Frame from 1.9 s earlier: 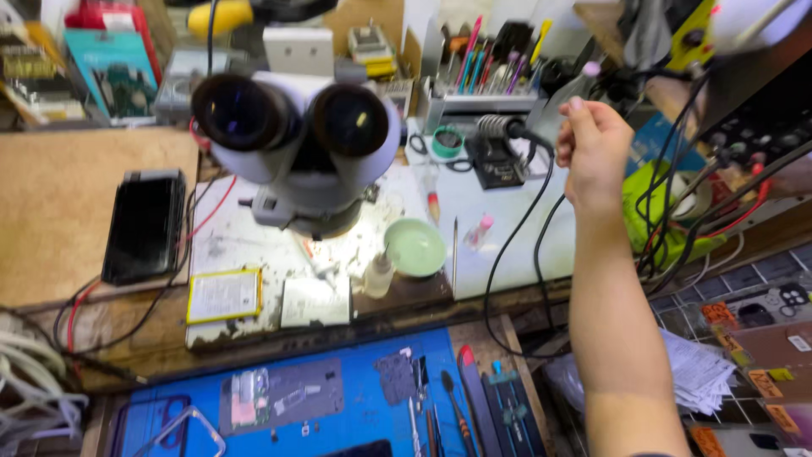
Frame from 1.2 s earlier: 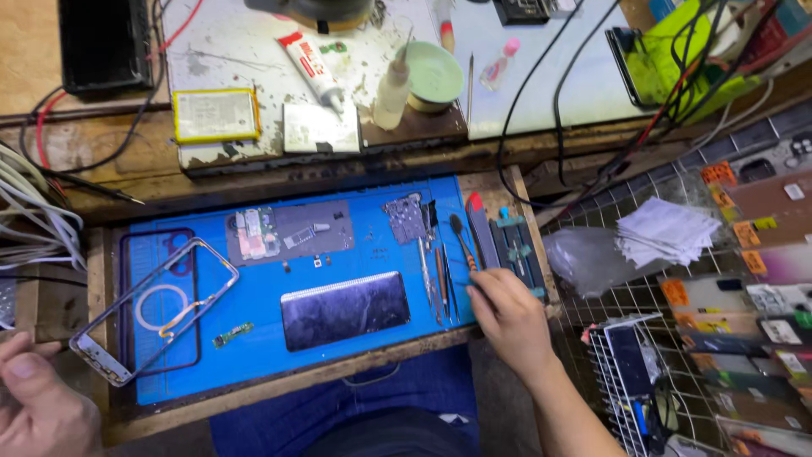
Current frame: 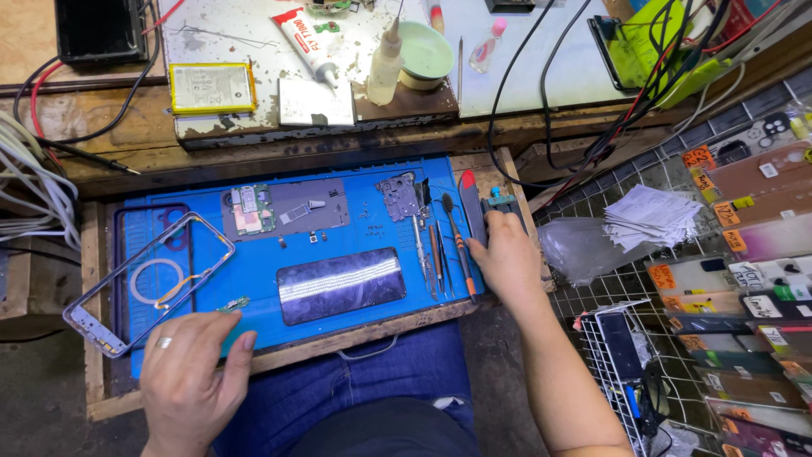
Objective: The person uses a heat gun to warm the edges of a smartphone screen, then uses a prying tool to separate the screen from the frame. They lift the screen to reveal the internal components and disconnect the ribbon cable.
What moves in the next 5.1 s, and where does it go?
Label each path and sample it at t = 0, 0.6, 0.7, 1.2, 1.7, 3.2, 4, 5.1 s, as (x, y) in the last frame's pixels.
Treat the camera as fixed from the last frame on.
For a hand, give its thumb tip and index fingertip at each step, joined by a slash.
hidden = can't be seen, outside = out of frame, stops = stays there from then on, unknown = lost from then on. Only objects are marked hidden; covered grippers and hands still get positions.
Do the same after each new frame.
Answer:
grey and red utility knife: (476, 220) (567, 234) (510, 261) (474, 291) (481, 309) (440, 329) (436, 340) (446, 376)
cracked black smartphone screen: (340, 286) (340, 286) (340, 286) (340, 286) (340, 286) (331, 312) stops
left hand: (251, 330)/(234, 317) (276, 328)/(261, 315) (284, 326)/(270, 311) (299, 316)/(287, 296) (305, 304)/(291, 283) (340, 306)/(323, 254) (350, 305)/(316, 238) (357, 308)/(315, 235)
right hand: (471, 242)/(489, 221) (512, 232)/(530, 225) (478, 251)/(492, 241) (448, 282)/(455, 252) (460, 280)/(468, 251) (420, 284)/(424, 257) (420, 291)/(421, 263) (428, 325)/(435, 299)

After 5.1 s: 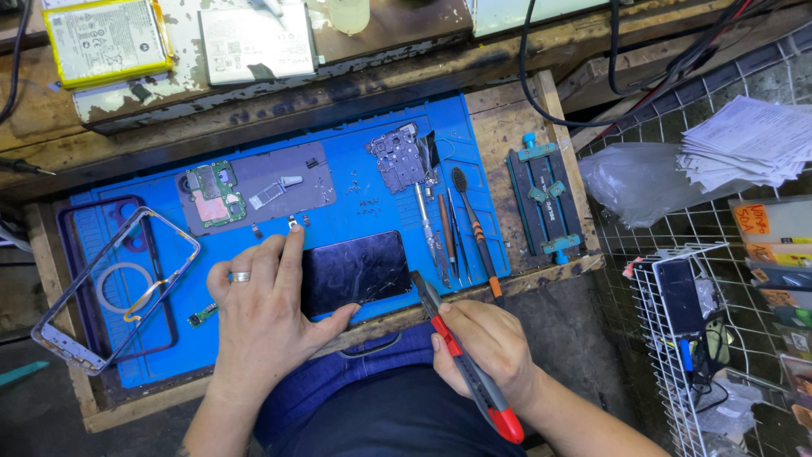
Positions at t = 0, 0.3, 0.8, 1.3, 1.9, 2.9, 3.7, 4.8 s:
grey and red utility knife: (467, 361) (471, 375) (451, 392) (420, 419) (404, 433) (395, 405) (399, 392) (402, 401)
cracked black smartphone screen: (343, 274) (344, 276) (338, 274) (296, 292) (289, 309) (286, 311) (274, 317) (275, 312)
smartphone inner chassis: hidden hidden hidden (306, 277) (293, 305) (294, 310) (270, 319) (274, 311)
left hand: (355, 312)/(296, 230) (355, 313)/(298, 232) (352, 307)/(291, 246) (337, 320)/(247, 271) (340, 363)/(292, 346) (307, 359)/(302, 332) (298, 361)/(289, 340) (295, 353)/(283, 335)
right hand: (437, 337)/(445, 310) (441, 350)/(450, 325) (458, 344)/(464, 316) (405, 407)/(395, 401) (393, 422)/(379, 420) (399, 405)/(386, 419) (375, 366)/(366, 364) (377, 376)/(378, 387)

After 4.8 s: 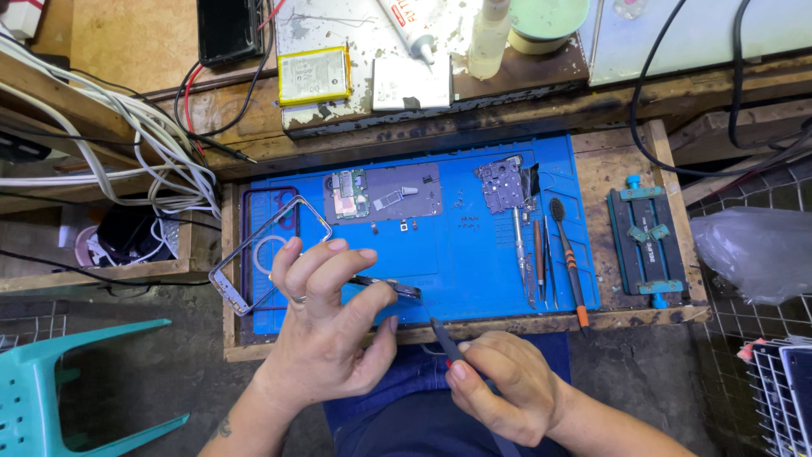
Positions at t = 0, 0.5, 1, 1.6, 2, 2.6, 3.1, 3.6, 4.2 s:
grey and red utility knife: (475, 391) (475, 389) (473, 393) (490, 387) (514, 382) (522, 364) (520, 355) (510, 361) (532, 343)
cracked black smartphone screen: (381, 289) (385, 291) (384, 289) (376, 294) (382, 298) (378, 294) (368, 296) (362, 293) (353, 296)
smartphone inner chassis: (383, 284) (387, 286) (387, 284) (379, 288) (387, 292) (379, 282) (365, 283) (366, 286) hidden
left hand: (390, 325)/(389, 302) (390, 327)/(391, 303) (419, 309)/(386, 291) (398, 314)/(373, 297) (395, 309)/(373, 294) (381, 299)/(365, 276) (359, 310)/(360, 287) (358, 310)/(357, 289) (360, 310)/(356, 297)
right hand: (453, 367)/(456, 368) (453, 363)/(456, 363) (451, 368)/(455, 367) (460, 364)/(463, 354) (487, 364)/(491, 351) (486, 341)/(470, 333) (484, 351)/(456, 337) (472, 363)/(445, 351) (486, 341)/(462, 315)

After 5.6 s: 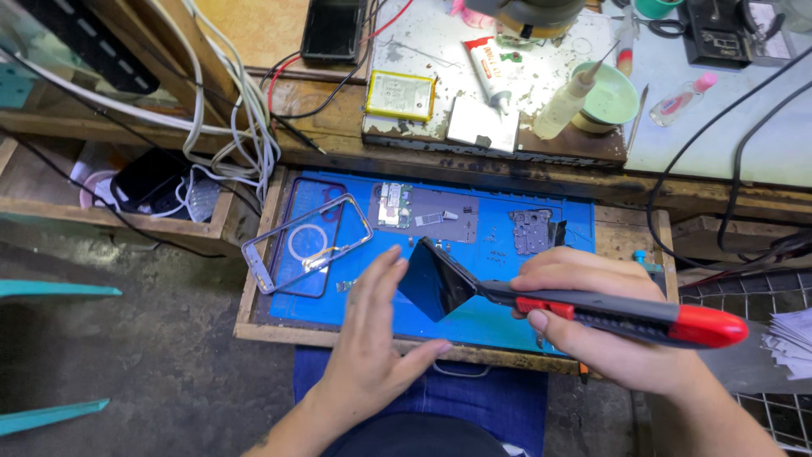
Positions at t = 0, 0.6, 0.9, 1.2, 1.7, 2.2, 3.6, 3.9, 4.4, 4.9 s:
grey and red utility knife: (609, 311) (514, 390) (509, 397) (502, 390) (506, 373) (530, 383) (574, 375) (564, 322) (680, 431) (672, 396)
cracked black smartphone screen: (434, 282) (429, 289) (428, 291) (423, 288) (410, 279) (419, 280) (490, 302) (507, 309) (509, 294) (508, 296)
smartphone inner chassis: (448, 268) (439, 275) (435, 282) (431, 280) (414, 273) (429, 275) (493, 296) (510, 299) (519, 286) (519, 288)
left hand: (442, 343)/(399, 262) (447, 324)/(405, 253) (440, 351)/(394, 254) (448, 333)/(384, 237) (438, 310)/(379, 230) (436, 301)/(379, 233) (449, 314)/(411, 266) (510, 349)/(510, 289) (526, 330)/(498, 255) (526, 329)/(499, 255)
right hand: (535, 319)/(520, 289) (485, 365)/(491, 340) (474, 370)/(480, 348) (465, 363)/(466, 342) (469, 351)/(467, 328) (492, 357)/(496, 335) (535, 339)/(546, 319) (522, 303)/(527, 275) (609, 377)/(621, 348) (591, 346)/(589, 326)

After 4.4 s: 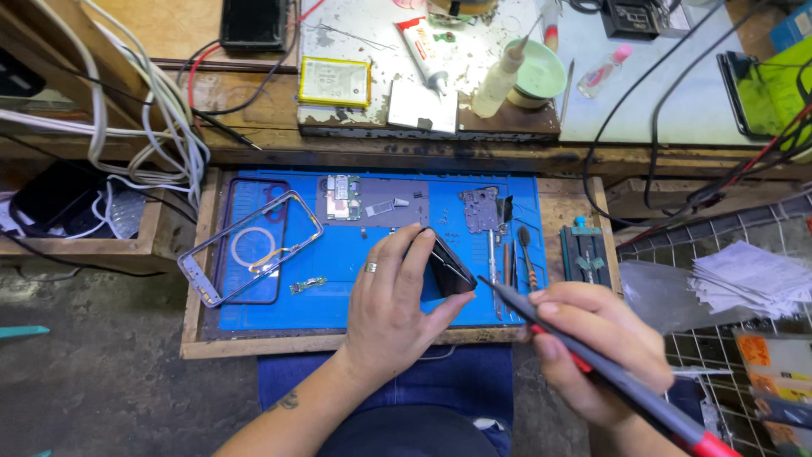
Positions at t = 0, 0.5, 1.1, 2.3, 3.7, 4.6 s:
grey and red utility knife: (603, 362) (595, 333) (490, 385) (589, 265) (545, 259) (545, 259)
cracked black smartphone screen: (444, 269) (444, 271) (424, 267) (408, 277) (375, 292) (415, 292)
smartphone inner chassis: (452, 260) (453, 261) (437, 259) (424, 268) (463, 275) (346, 292)
left hand: (466, 300)/(426, 233) (466, 299)/(427, 233) (460, 301)/(411, 233) (433, 311)/(413, 228) (370, 348)/(337, 241) (456, 325)/(442, 208)
right hand: (539, 327)/(545, 299) (523, 303)/(518, 285) (457, 346)/(464, 333) (577, 285)/(599, 249) (500, 313)/(502, 234) (453, 331)/(438, 271)

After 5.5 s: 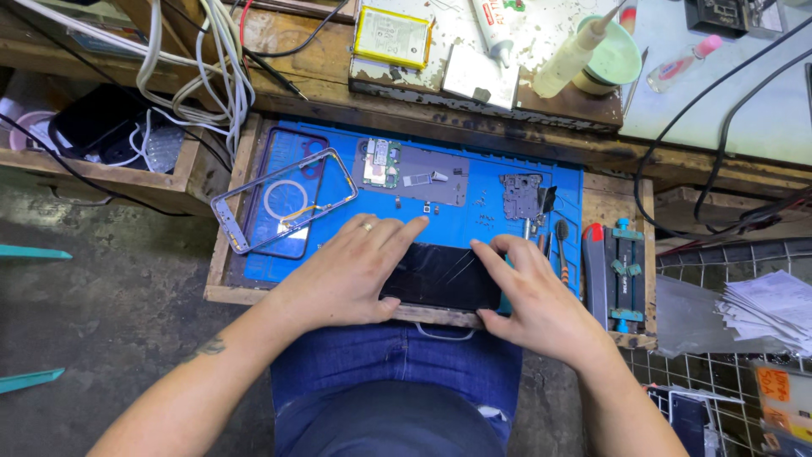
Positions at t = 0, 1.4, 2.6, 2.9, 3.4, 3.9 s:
cracked black smartphone screen: (440, 278) (498, 276) (525, 275) (527, 278) (502, 267) (475, 262)
smartphone inner chassis: hidden (431, 264) (461, 245) (459, 249) (435, 242) (419, 238)
left hand: (396, 307)/(422, 219) (412, 313)/(406, 190) (483, 297)/(466, 225) (477, 303)/(463, 229) (449, 277)/(451, 210) (421, 212)/(436, 210)
right hand: (483, 316)/(477, 242) (518, 314)/(516, 246) (515, 313)/(529, 243) (513, 314)/(523, 246) (498, 310)/(509, 240) (482, 310)/(493, 237)

